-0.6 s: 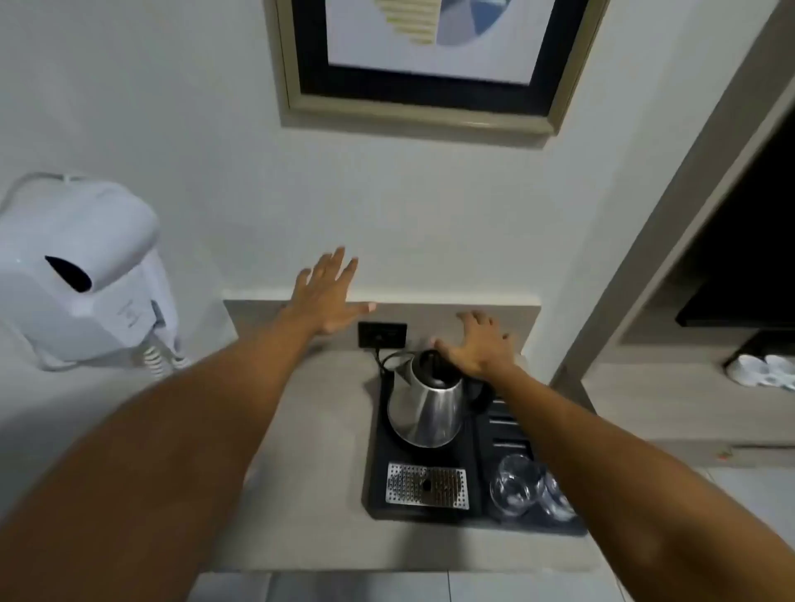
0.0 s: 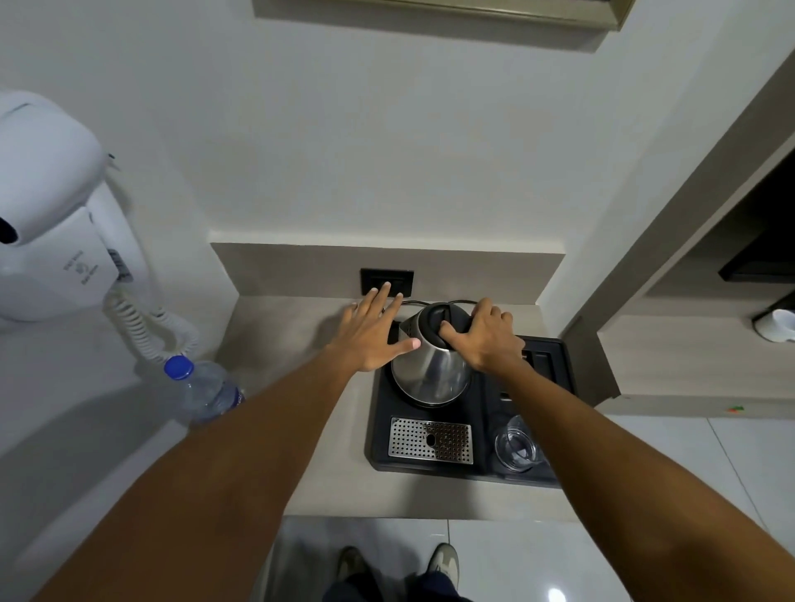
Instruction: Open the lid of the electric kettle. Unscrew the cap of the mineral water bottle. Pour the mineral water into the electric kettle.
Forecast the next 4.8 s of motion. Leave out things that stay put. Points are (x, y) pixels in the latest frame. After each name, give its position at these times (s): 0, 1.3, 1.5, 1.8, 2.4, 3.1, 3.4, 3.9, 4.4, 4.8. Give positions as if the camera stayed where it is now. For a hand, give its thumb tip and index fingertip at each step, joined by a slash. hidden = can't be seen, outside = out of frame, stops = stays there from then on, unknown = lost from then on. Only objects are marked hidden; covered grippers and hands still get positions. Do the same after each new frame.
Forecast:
stainless steel electric kettle: (432, 356) (411, 343) (359, 325) (317, 352) (308, 355) (307, 353) (305, 353) (310, 353) (318, 355) (317, 355)
clear water bottle with blue label: (209, 395) (209, 395) (209, 395) (209, 395) (209, 395) (209, 395) (203, 394) (229, 387) (254, 401) (255, 400)
blue bottle cap: (179, 367) (179, 367) (179, 367) (179, 366) (178, 362) (282, 452) stops
left hand: (418, 341)/(398, 292) (300, 339)/(272, 291) (265, 348)/(237, 298) (211, 363)/(191, 331) (191, 363)/(176, 350) (272, 439)/(233, 441) (247, 398)/(194, 375) (253, 399)/(222, 373) (276, 407)/(256, 374) (272, 408)/(252, 378)
right hand: (441, 322)/(474, 317) (449, 292)/(447, 306) (398, 280)/(397, 295) (351, 308)/(352, 325) (340, 314)/(341, 331) stops

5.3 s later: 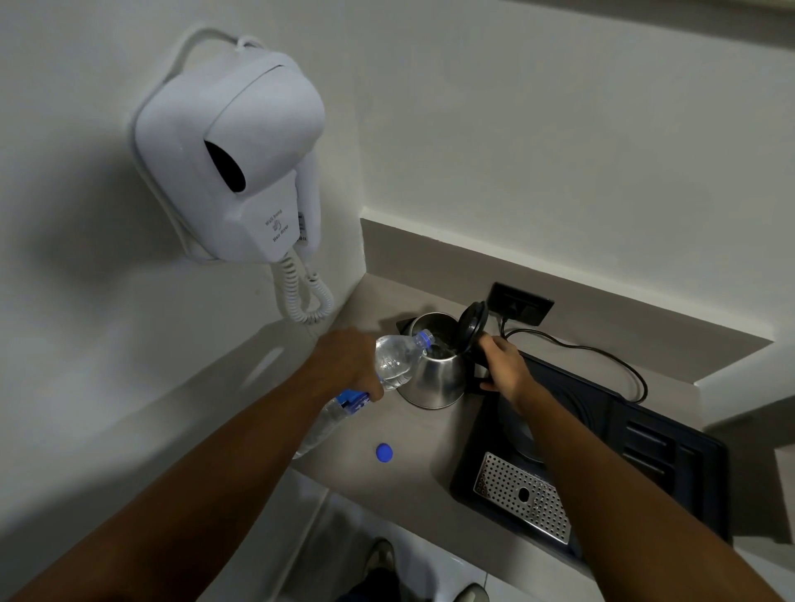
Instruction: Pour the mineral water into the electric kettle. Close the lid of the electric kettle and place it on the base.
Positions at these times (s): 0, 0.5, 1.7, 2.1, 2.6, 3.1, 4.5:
clear water bottle with blue label: (365, 384) (366, 379) (344, 374) stops
blue bottle cap: (384, 453) (384, 453) (384, 453) (384, 453) (361, 398) (336, 335) (337, 342)
left hand: (378, 398)/(365, 362) (376, 397)/(363, 365) (373, 403)/(326, 378) (386, 468)/(387, 456) (434, 489)/(434, 468) (335, 333)/(333, 319) (445, 364)/(429, 322)
right hand: (476, 332)/(470, 344) (478, 334)/(471, 345) (478, 332)/(471, 342) (476, 330)/(470, 340) (475, 331)/(469, 342) (477, 330)/(471, 339) (452, 347)/(468, 352)

